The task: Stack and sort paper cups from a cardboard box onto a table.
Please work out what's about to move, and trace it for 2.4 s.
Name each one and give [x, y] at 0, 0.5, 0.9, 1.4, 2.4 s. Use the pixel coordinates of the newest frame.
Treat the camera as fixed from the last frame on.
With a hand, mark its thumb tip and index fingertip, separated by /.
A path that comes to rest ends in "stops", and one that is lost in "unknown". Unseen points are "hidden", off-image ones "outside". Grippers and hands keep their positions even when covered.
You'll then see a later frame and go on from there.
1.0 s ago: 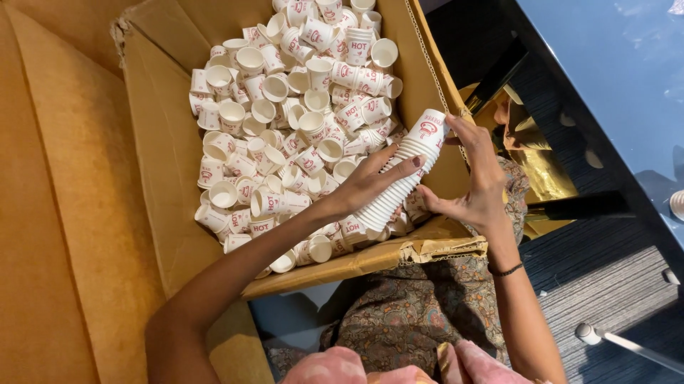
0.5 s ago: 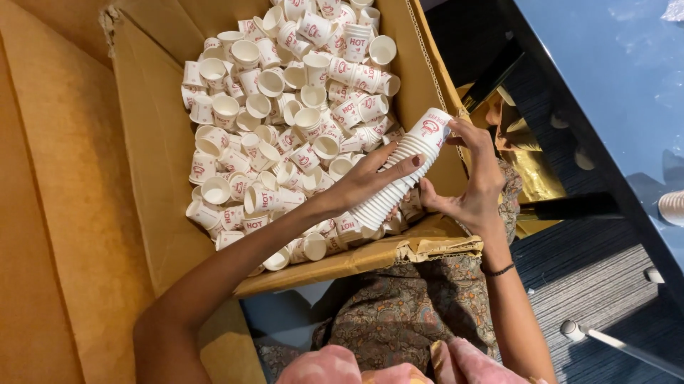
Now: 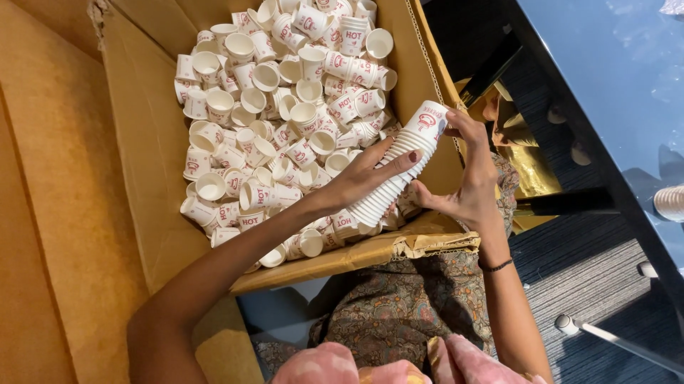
right hand: [412, 178]/[453, 118] [411, 178]/[454, 118] [400, 188]/[444, 116] [403, 185]/[450, 120] [392, 202]/[435, 115]

